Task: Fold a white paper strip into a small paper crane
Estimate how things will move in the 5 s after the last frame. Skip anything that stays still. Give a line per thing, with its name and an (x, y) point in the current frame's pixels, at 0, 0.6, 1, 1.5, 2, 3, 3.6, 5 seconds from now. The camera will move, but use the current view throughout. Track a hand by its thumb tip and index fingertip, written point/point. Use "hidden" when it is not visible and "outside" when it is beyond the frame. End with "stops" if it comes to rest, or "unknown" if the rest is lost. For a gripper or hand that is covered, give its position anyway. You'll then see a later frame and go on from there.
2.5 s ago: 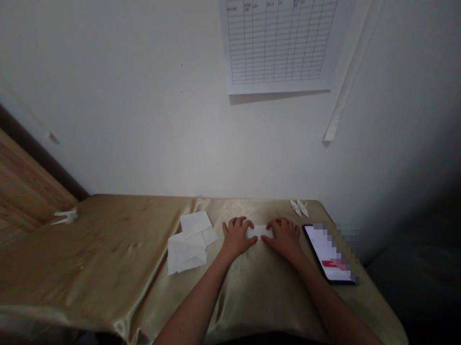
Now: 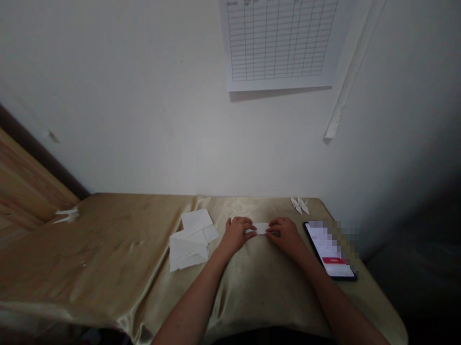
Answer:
left hand: (255, 234)/(257, 231) (252, 236)/(256, 230) (257, 241)/(258, 231) (257, 245)/(258, 231) (256, 243)/(258, 232) (260, 243)/(259, 230) stops

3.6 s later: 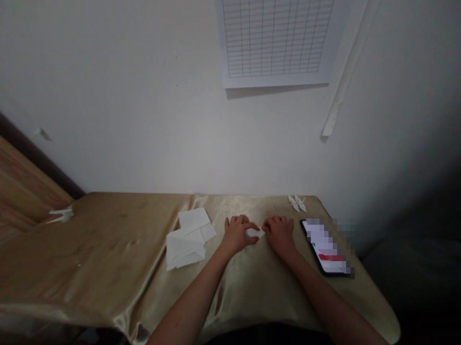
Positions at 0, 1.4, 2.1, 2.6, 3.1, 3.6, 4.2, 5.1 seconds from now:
left hand: (258, 241)/(259, 230) (258, 239)/(259, 231) (255, 239)/(258, 230) (255, 239)/(257, 230) (254, 239)/(258, 230) (256, 237)/(258, 230) (259, 239)/(256, 229) (246, 243)/(249, 232)
right hand: (265, 227)/(265, 228) (271, 224)/(269, 223) (264, 235)/(265, 224) (260, 241)/(264, 224) (268, 231)/(265, 224) (269, 228)/(265, 224) (262, 233)/(263, 224) (262, 233)/(263, 224)

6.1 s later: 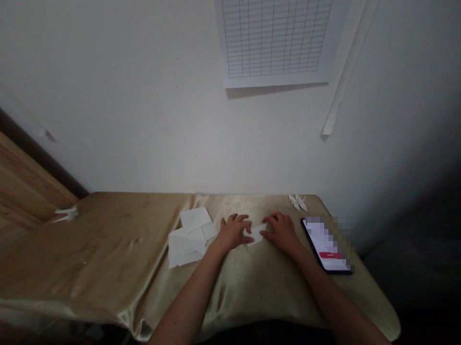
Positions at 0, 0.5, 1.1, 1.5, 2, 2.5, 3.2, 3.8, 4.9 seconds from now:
left hand: (251, 243)/(250, 234) (248, 249)/(249, 235) (256, 243)/(251, 232) (251, 249)/(251, 234) (256, 242)/(253, 233) (255, 246)/(252, 232) (251, 250)/(252, 232) (251, 246)/(251, 229) (248, 227)/(246, 229)
right hand: (262, 232)/(263, 222) (263, 232)/(263, 222) (262, 232)/(263, 222) (263, 232)/(263, 222) (262, 232)/(263, 222) (263, 232)/(263, 222) (272, 221)/(266, 219) (266, 236)/(259, 227) (266, 226)/(264, 219)

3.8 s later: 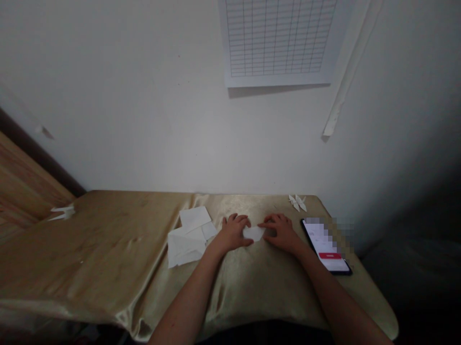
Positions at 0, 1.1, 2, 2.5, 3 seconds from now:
white folded paper strip: (254, 233) (256, 227) (252, 224) (255, 233) (255, 231)
left hand: (251, 247)/(250, 229) (248, 228)/(245, 229) (255, 237)/(259, 227) (248, 235)/(255, 225) (251, 234)/(256, 233)
right hand: (266, 236)/(259, 227) (266, 226)/(263, 220) (263, 231)/(261, 216) (263, 236)/(260, 221) (262, 230)/(260, 230)

